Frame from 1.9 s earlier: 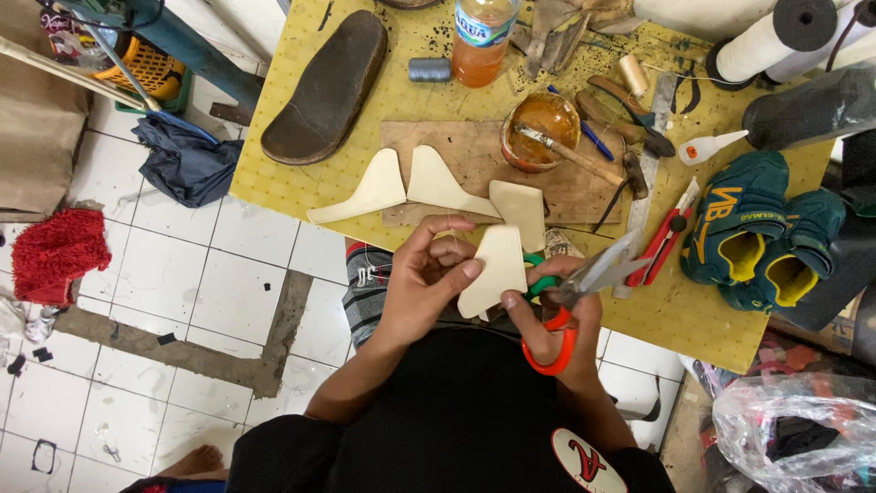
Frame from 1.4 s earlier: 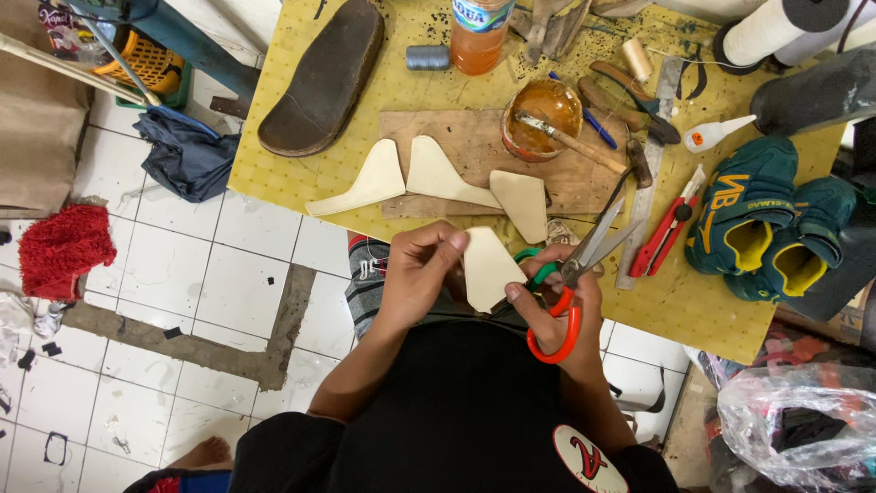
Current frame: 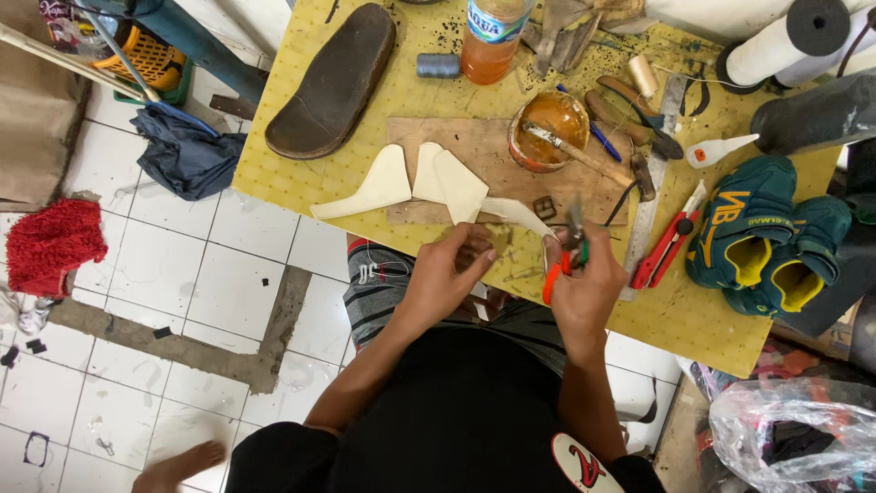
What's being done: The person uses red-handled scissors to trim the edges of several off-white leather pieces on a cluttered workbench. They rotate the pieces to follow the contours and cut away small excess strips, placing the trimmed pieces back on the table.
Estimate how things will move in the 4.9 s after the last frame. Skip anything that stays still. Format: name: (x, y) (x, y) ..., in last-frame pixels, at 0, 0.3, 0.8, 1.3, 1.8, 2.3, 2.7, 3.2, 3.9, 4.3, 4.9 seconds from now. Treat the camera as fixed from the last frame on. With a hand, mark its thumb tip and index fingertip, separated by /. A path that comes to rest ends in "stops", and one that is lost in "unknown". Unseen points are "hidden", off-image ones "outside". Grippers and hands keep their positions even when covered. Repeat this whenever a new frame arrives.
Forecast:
red-handled scissors: (569, 252) (578, 264) (553, 280) (495, 324) (497, 317) (497, 313) (498, 314) (500, 314) (495, 320) stops
off-white triangular leather piece: (517, 215) (503, 251) (451, 240) (410, 253) (423, 274) (435, 284) (436, 285) (434, 284) (415, 263) (419, 276) (412, 261)
left hand: (496, 251)/(490, 235) (485, 249)/(466, 213) (479, 277)/(469, 247) (457, 266)/(435, 238) (477, 276)/(447, 269) (491, 277)/(455, 288) (495, 281)/(454, 290) (491, 279)/(451, 284) (478, 287)/(456, 283) (480, 290)/(466, 311) (466, 286)/(451, 268)
right hand: (552, 235)/(570, 226) (530, 272)/(558, 247) (532, 320)/(528, 254) (483, 375)/(470, 310) (486, 358)/(471, 264) (478, 352)/(483, 260) (477, 357)/(483, 263) (483, 353)/(487, 255) (485, 364)/(472, 303) (487, 362)/(470, 308) (483, 368)/(469, 312)

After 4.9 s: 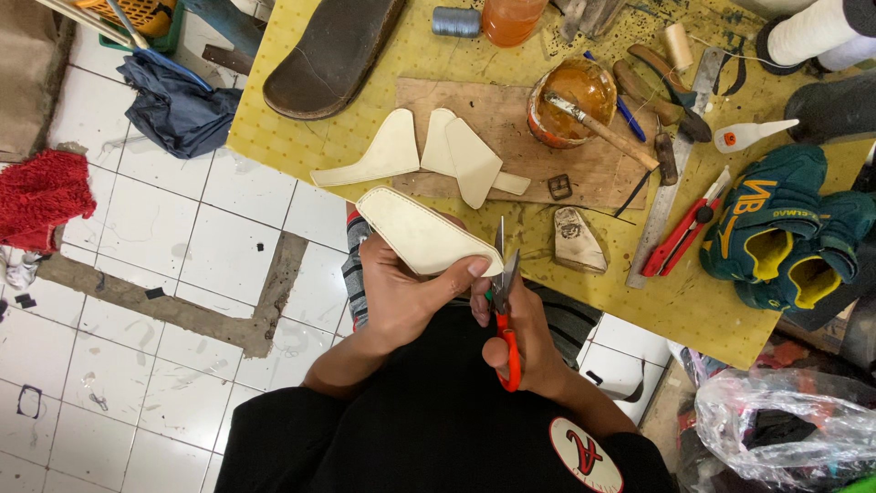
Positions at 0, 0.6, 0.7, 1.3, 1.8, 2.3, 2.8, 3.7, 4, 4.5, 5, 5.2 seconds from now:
off-white triangular leather piece: (424, 237) (417, 229) (416, 228) (412, 220) (425, 229) (424, 228) (431, 212) (447, 215) stops
left hand: (479, 267)/(464, 247) (468, 263)/(454, 226) (469, 263)/(455, 222) (462, 266)/(449, 226) (481, 275)/(472, 244) (474, 272)/(463, 234) (462, 261)/(438, 207) (479, 270)/(438, 203) (478, 269)/(437, 198) (474, 264)/(434, 194) stops
right hand: (491, 352)/(476, 293) (492, 362)/(474, 294) (491, 363)/(474, 294) (483, 364)/(476, 295) (492, 363)/(480, 294) (496, 375)/(479, 298) (486, 372)/(477, 300) (496, 371)/(478, 302) (489, 373)/(481, 304) (499, 374)/(476, 302) (477, 367)/(478, 303) (474, 361)/(478, 303)

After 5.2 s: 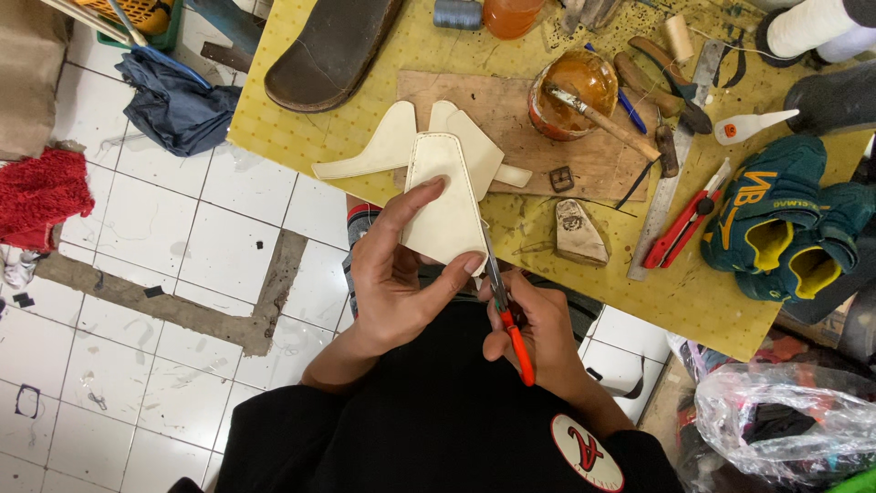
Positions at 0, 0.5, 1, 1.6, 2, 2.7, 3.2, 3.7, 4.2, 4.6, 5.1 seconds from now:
red-handled scissors: (502, 305) (509, 307) (507, 309) (518, 315) (519, 318) (530, 319) (541, 319) (545, 319) (545, 320) (538, 321) (535, 319)
off-white triangular leather piece: (443, 201) (465, 229) (461, 228) (483, 258) (483, 260) (498, 281) (510, 296) (515, 301) (510, 301) (485, 296) (467, 281)
left hand: (476, 259)/(432, 183) (490, 274)/(462, 208) (477, 257)/(459, 210) (498, 291)/(486, 245) (495, 292)/(484, 246) (504, 308)/(502, 268) (505, 320)/(516, 294) (510, 324)/(520, 297) (506, 324)/(519, 300) (478, 311)/(497, 288) (452, 294)/(474, 275)
right hand: (477, 350)/(480, 293) (497, 361)/(483, 292) (486, 363)/(486, 304) (490, 367)/(497, 306) (502, 383)/(497, 302) (511, 377)/(515, 312) (533, 376)/(520, 276) (517, 384)/(507, 281) (526, 387)/(518, 300) (518, 381)/(510, 308) (520, 379)/(509, 304)

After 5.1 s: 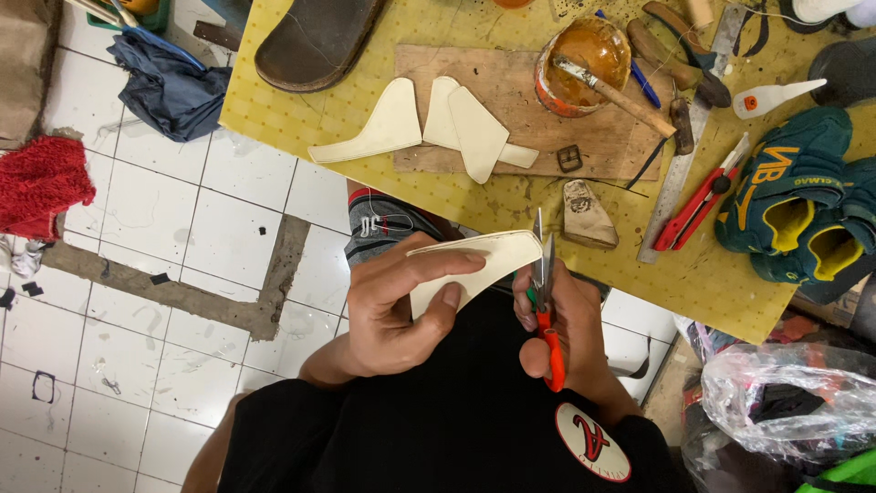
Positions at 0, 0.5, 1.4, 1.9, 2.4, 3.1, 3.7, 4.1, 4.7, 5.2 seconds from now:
red-handled scissors: (542, 307) (539, 307) (536, 303) (533, 305) (520, 298) (508, 300) (512, 302) (512, 304) (508, 305) (505, 305)
off-white triangular leather piece: (471, 270) (459, 263) (453, 263) (441, 262) (431, 230) (420, 257) (416, 256) (417, 248) (417, 208) (420, 200)
left hand: (455, 283)/(478, 264) (441, 274)/(467, 252) (433, 278)/(462, 255) (422, 271)/(453, 254) (462, 317)/(456, 237) (496, 264)/(444, 221) (485, 263)/(462, 249) (501, 290)/(496, 276) (472, 258)/(461, 221) (459, 256)/(443, 223)
right hand: (526, 369)/(515, 291) (528, 370)/(513, 294) (525, 367)/(512, 292) (511, 362)/(507, 292) (494, 355)/(492, 290) (494, 359)/(486, 277) (498, 367)/(490, 290) (500, 370)/(491, 292) (497, 370)/(487, 291) (497, 369)/(481, 288)

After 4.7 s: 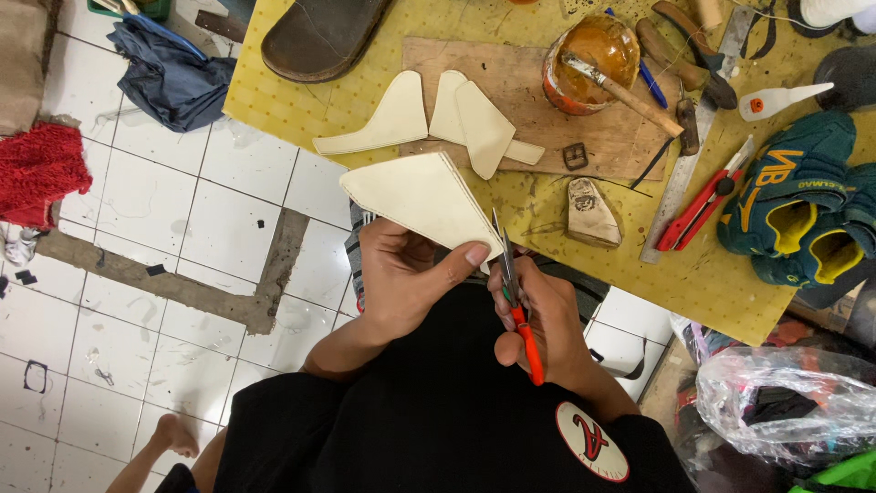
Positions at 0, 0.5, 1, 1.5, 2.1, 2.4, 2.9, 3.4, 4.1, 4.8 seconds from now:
off-white triangular leather piece: (424, 200) (426, 193) (425, 189) (421, 188) (432, 197) (430, 197) (448, 207) (441, 213) (452, 233) (468, 249)
left hand: (478, 252)/(468, 215) (464, 250)/(448, 217) (465, 252)/(447, 214) (464, 250)/(444, 209) (468, 259)/(448, 218) (462, 257)/(444, 220) (477, 266)/(463, 231) (473, 251)/(464, 235) (478, 256)/(472, 257) (485, 274)/(479, 271)
right hand: (502, 363)/(491, 286) (502, 364)/(485, 283) (494, 358)/(486, 285) (484, 355)/(486, 288) (487, 360)/(486, 289) (475, 346)/(487, 289) (492, 356)/(491, 287) (478, 342)/(491, 287) (484, 354)/(491, 290) (500, 360)/(500, 296)

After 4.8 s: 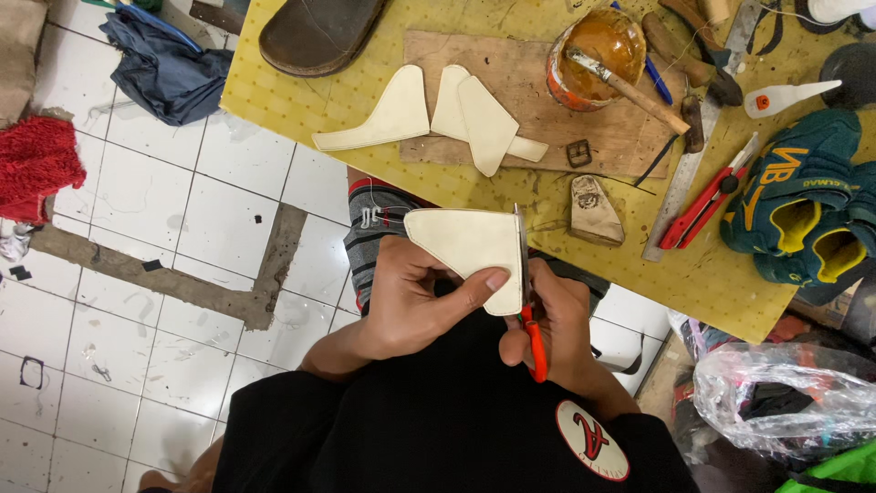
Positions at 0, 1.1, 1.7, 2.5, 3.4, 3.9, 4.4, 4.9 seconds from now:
red-handled scissors: (526, 300) (536, 305) (565, 283) (580, 269) (521, 299) (530, 314) (527, 316) (530, 324)
off-white triangular leather piece: (474, 249) (468, 230) (489, 257) (502, 305) (486, 274) (480, 287) (466, 290) (471, 300)
left hand: (491, 274)/(485, 271) (488, 261)/(498, 255) (455, 215)/(470, 242) (501, 292)/(517, 249) (482, 273)/(478, 264) (477, 284)/(472, 284) (461, 289)/(458, 293) (476, 297)/(465, 297)
right hand: (505, 361)/(505, 296) (496, 329)/(504, 296) (536, 292)/(527, 295) (539, 271)/(535, 268) (500, 364)/(505, 266) (485, 356)/(515, 286) (482, 371)/(513, 289) (482, 364)/(512, 296)

